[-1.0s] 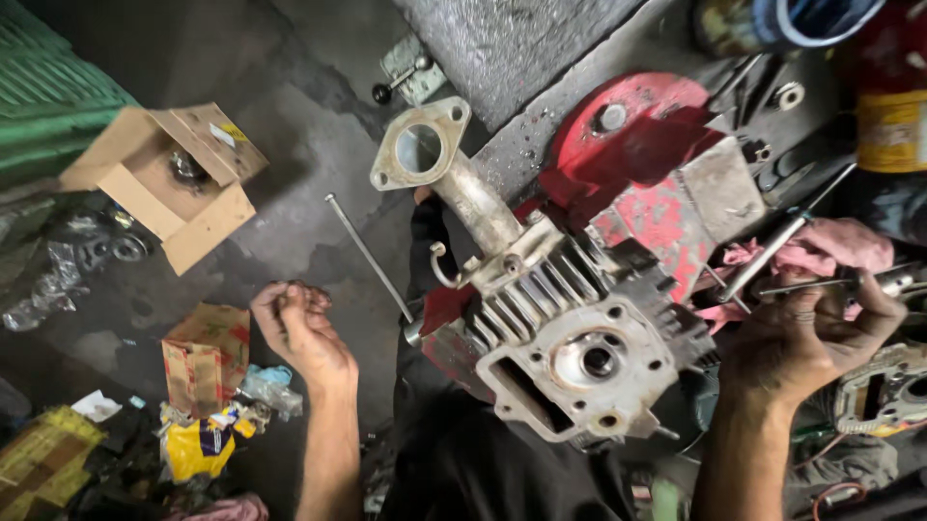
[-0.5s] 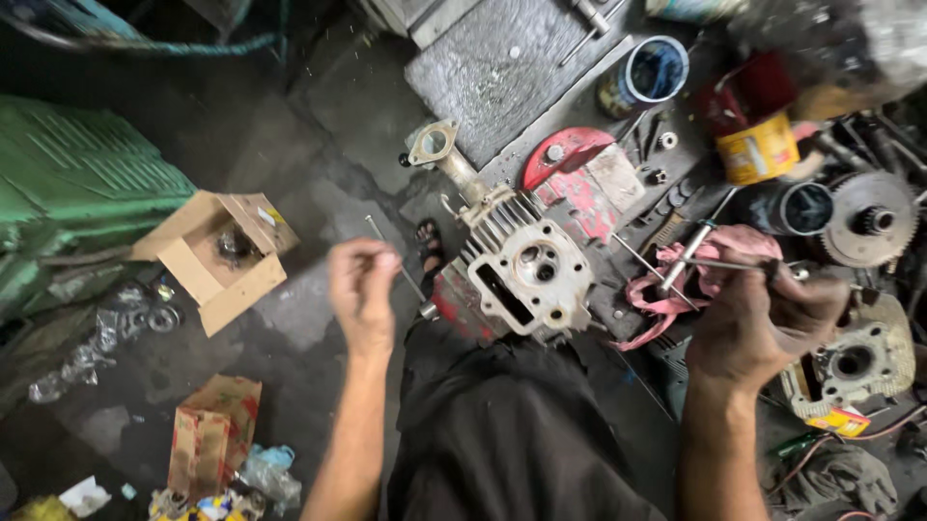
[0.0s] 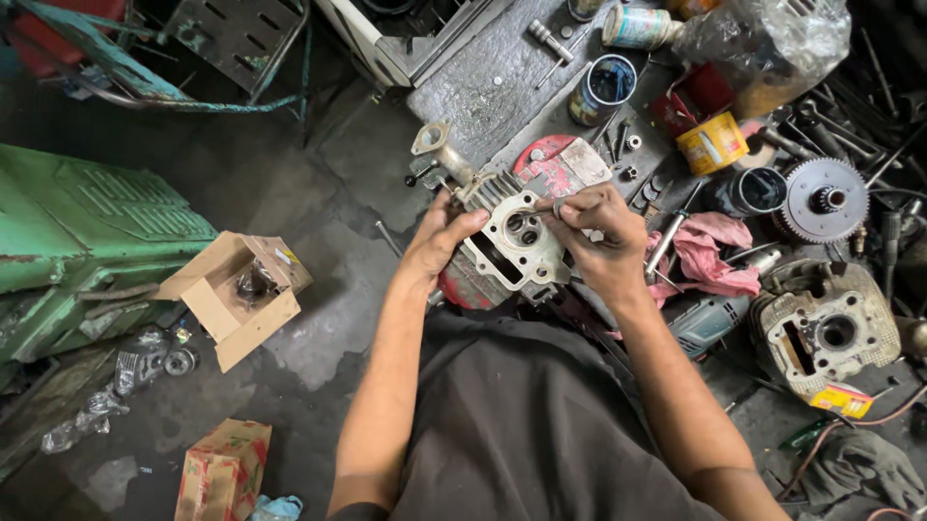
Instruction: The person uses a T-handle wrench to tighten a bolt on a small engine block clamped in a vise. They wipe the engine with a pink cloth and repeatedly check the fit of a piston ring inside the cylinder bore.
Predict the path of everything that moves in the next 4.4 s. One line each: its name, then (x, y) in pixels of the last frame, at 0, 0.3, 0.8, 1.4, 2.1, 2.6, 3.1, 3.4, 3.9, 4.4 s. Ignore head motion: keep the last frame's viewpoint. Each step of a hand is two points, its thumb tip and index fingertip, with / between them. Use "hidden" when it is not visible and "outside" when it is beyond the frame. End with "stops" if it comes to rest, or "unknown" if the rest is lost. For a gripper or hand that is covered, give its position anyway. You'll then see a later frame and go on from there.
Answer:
thin metal engine valve: (545, 211) (526, 227) hidden hidden hidden hidden (817, 155) (682, 168) (676, 210) hidden
chrome T-handle wrench: (662, 246) (662, 246) (662, 246) (662, 246) (662, 246) (662, 246) (662, 246) (662, 246) (662, 246) (647, 261)
left hand: (483, 216)/(477, 177) (483, 215)/(480, 179) (481, 211)/(489, 177) (479, 210)/(456, 166) (478, 208)/(454, 168) (472, 212)/(477, 164) (465, 214)/(471, 178) (464, 215)/(474, 180) (429, 260)/(415, 242) (423, 269)/(406, 254)
right hand: (546, 218)/(569, 224) (540, 241)/(551, 243) (527, 255)/(532, 221) (526, 279)/(526, 225) (552, 259)/(553, 204) (512, 236)/(505, 194) (816, 190)/(813, 172) (665, 167)/(667, 157) (661, 204)/(663, 193) (636, 226)/(642, 219)

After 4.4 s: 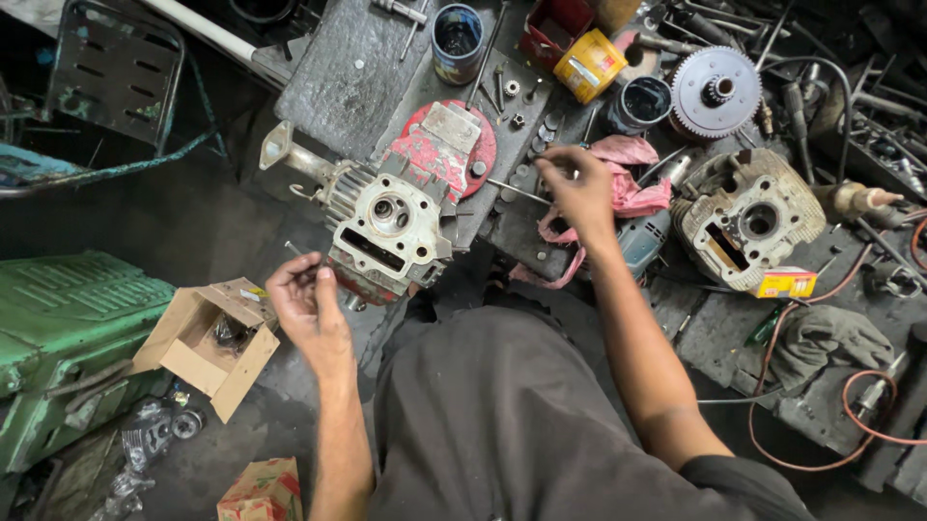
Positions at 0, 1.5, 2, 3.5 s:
thin metal engine valve: hidden hidden (535, 234) (493, 271)
chrome T-handle wrench: (558, 200) (608, 172) (610, 180) (610, 180)
left hand: (327, 273)/(305, 263) (384, 268)/(331, 241) (383, 268)/(336, 240) (488, 307)/(470, 296)
right hand: (542, 167)/(547, 158) (626, 192)/(653, 163) (527, 226)/(530, 211) (516, 262)/(514, 261)

